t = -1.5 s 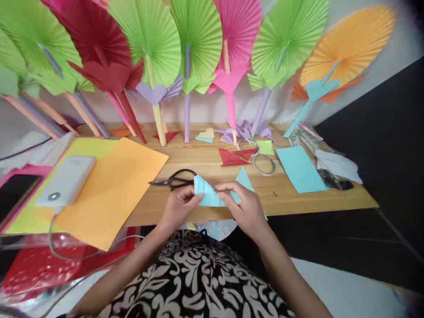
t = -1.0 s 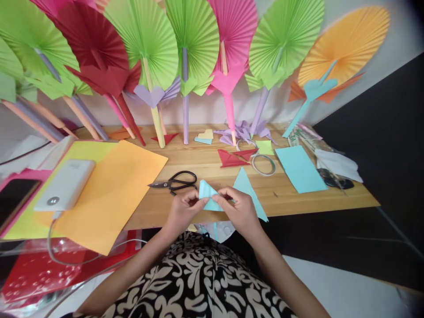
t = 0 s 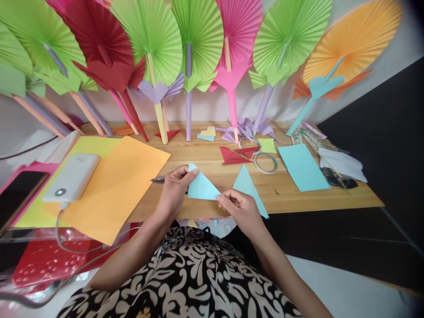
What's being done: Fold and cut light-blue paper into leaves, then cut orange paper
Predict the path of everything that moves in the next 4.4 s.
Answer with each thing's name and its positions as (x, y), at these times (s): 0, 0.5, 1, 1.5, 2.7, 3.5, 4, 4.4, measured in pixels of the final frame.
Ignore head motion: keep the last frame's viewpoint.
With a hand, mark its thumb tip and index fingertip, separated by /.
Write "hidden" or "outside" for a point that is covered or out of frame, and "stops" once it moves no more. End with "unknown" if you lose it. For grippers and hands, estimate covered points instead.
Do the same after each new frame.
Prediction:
light-blue pleated paper triangle: (201, 185) (204, 192) (215, 177) (225, 181) (223, 191) (210, 206) (207, 198) (185, 203)
left hand: (199, 171)/(192, 179) (210, 179)/(201, 187) (218, 196)/(210, 198) (212, 189)/(205, 197) (210, 197)/(204, 203) (202, 190)/(198, 194) (188, 177)/(188, 176) (187, 196)/(187, 201)
right hand: (217, 196)/(219, 205) (213, 199)/(212, 200) (221, 187)/(221, 196) (221, 192)/(221, 203) (222, 184)/(224, 186) (216, 195)/(213, 200) (224, 194)/(221, 199) (206, 202)/(204, 207)

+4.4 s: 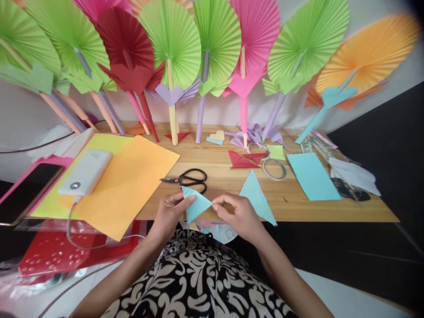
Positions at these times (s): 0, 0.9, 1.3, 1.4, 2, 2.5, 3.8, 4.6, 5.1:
light-blue pleated paper triangle: (195, 204) (174, 184) (174, 167) (176, 165) (198, 165) (199, 165) (207, 174) stops
black-handled scissors: (186, 179) (186, 180) (201, 177) (214, 176) (223, 206) (221, 207) (228, 204) stops
left hand: (198, 197)/(196, 203) (166, 170)/(169, 181) (169, 154)/(169, 170) (172, 151)/(172, 168) (193, 153)/(189, 169) (192, 154)/(189, 169) (210, 168)/(207, 170) (204, 160)/(202, 172) (204, 160)/(199, 174)
right hand: (216, 204)/(213, 209) (194, 181)/(188, 176) (215, 183)/(203, 167) (221, 187)/(214, 166) (229, 206)/(211, 201) (226, 208)/(213, 202) (234, 202)/(215, 201) (229, 203)/(211, 201) (229, 204)/(214, 203)

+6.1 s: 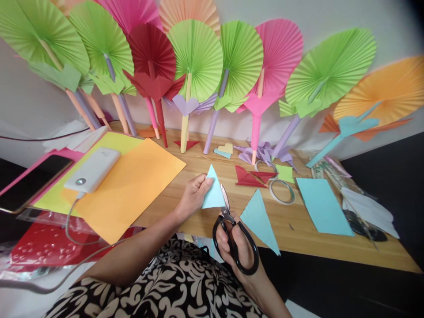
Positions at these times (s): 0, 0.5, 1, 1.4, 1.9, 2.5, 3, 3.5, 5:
light-blue pleated paper triangle: (214, 192) (214, 192) (217, 195) (216, 195) (216, 195) (214, 198) (216, 201) (216, 201) (218, 205)
left hand: (214, 178)/(211, 190) (214, 178)/(210, 190) (219, 183)/(212, 194) (218, 181)/(210, 192) (218, 181)/(210, 193) (218, 180)/(211, 191) (219, 182)/(211, 192) (220, 182)/(211, 192) (224, 187)/(215, 198)
right hand: (231, 222)/(221, 227) (229, 221)/(222, 229) (233, 215)/(224, 234) (231, 214)/(224, 231) (230, 215)/(223, 221) (230, 219)/(223, 217) (231, 215)/(225, 223) (229, 217)/(223, 221) (232, 218)/(228, 224)

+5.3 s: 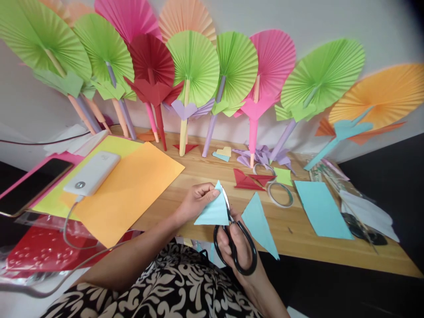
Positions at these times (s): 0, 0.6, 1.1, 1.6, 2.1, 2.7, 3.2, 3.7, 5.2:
light-blue pleated paper triangle: (215, 209) (215, 214) (215, 213) (214, 213) (212, 203) (203, 189) (207, 190) (230, 198) (217, 165)
black-handled scissors: (233, 230) (235, 229) (234, 229) (233, 229) (242, 224) (213, 219) (213, 219) (213, 219) (218, 215)
left hand: (221, 191)/(213, 201) (224, 196)/(215, 206) (225, 196)/(215, 205) (225, 196)/(215, 205) (215, 184)/(207, 194) (199, 172)/(195, 183) (201, 176)/(198, 189) (209, 181)/(205, 186) (216, 232)/(223, 227)
right hand: (229, 221)/(224, 226) (234, 218)/(225, 219) (233, 219)/(228, 227) (232, 219)/(227, 226) (238, 218)/(235, 204) (216, 211)/(219, 191) (205, 203)/(209, 187) (238, 209)/(241, 193) (255, 249)/(253, 234)

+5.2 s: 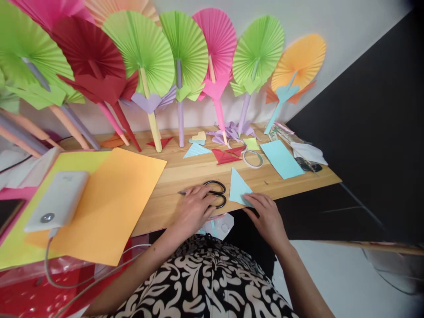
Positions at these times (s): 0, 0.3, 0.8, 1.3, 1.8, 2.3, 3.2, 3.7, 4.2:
light-blue pleated paper triangle: (239, 188) (244, 192) (227, 192) (219, 187) (218, 186) (218, 189) (218, 188) (222, 185) (227, 183)
black-handled scissors: (211, 192) (185, 181) (179, 182) stops
left hand: (213, 206)/(218, 200) (193, 192)/(197, 186) (197, 184)/(199, 174) (213, 187)/(210, 191) (209, 186)/(202, 172) (204, 189)/(200, 171) (208, 192)/(212, 184) (209, 192)/(211, 185) (210, 192)/(214, 187)
right hand: (246, 207)/(242, 197) (256, 203)/(251, 201) (236, 189)/(233, 187) (229, 189)/(226, 186) (234, 185)/(233, 182) (231, 193)/(229, 191) (231, 195)/(227, 190) (235, 193)/(231, 188) (239, 190)/(234, 187)

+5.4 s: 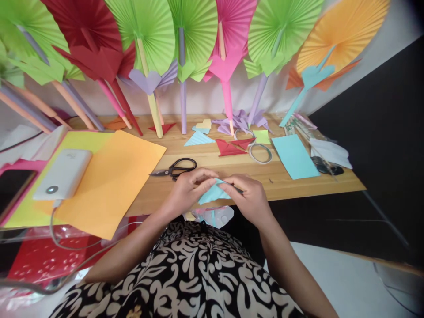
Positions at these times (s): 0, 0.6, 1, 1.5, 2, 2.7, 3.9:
light-blue pleated paper triangle: (214, 193) (222, 185) (219, 189) (210, 194) (208, 193) (210, 198) (209, 171)
left hand: (214, 181)/(216, 181) (210, 192)/(207, 190) (202, 181)/(199, 189) (210, 178)/(204, 185) (214, 182)/(204, 191) (218, 185)/(207, 194) (215, 182)/(206, 187)
right hand: (220, 184)/(219, 187) (232, 178)/(232, 188) (223, 185)/(225, 191) (218, 183)/(217, 188) (217, 184)/(214, 183) (216, 181)/(216, 186) (220, 185)/(217, 190)

